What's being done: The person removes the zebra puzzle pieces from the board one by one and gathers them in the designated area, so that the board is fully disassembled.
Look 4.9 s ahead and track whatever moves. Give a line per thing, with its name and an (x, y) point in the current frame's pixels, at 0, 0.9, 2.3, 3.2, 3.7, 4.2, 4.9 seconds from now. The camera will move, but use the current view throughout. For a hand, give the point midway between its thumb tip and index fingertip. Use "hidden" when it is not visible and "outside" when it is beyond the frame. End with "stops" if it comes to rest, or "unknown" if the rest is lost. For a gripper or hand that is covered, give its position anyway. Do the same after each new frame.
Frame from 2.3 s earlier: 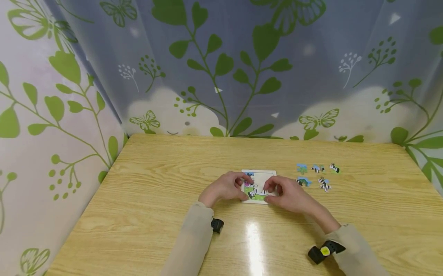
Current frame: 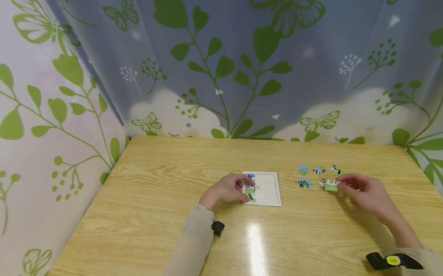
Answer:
puzzle piece with zebra legs on grass: (331, 186) (341, 186) stops
blue corner zebra puzzle piece: (251, 176) (251, 176) (251, 176) (251, 176) (249, 178) (250, 177) (275, 180)
left hand: (250, 190) (250, 191) (247, 178) stops
right hand: (332, 180) (339, 179) (265, 176) (253, 180) (253, 178) (253, 177) (277, 180)

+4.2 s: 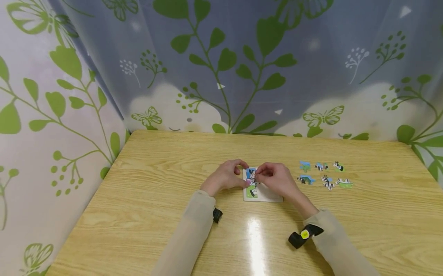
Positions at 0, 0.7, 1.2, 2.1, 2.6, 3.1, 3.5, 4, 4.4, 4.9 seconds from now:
blue corner zebra puzzle piece: (251, 174) (276, 177) (302, 186) (310, 195) stops
right hand: (254, 174) (279, 177) (303, 186) (309, 190) (286, 182) (265, 179) (256, 180) stops

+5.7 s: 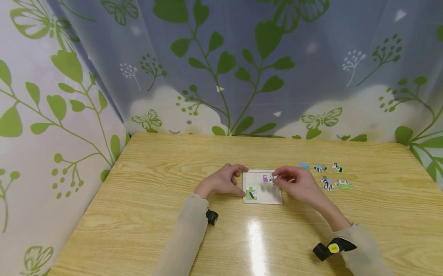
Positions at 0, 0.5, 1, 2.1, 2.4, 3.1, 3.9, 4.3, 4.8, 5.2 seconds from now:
puzzle piece with pink patch: (269, 179) (290, 182) (312, 185) (329, 197) stops
right hand: (271, 177) (292, 178) (313, 181) (327, 192) (325, 188) (288, 183) (258, 186) (252, 189) (251, 189) (254, 186)

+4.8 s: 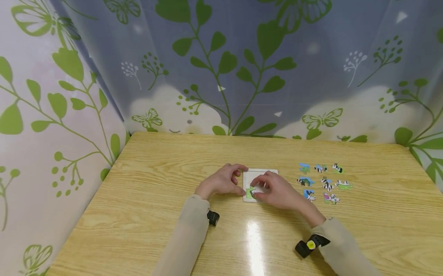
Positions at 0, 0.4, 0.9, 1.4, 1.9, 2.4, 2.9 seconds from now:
green corner puzzle piece: (251, 192) (253, 191) (270, 186) (294, 184) (314, 186) (336, 191) (349, 199)
right hand: (252, 189) (255, 186) (270, 180) (292, 178) (313, 180) (334, 183) (344, 189)

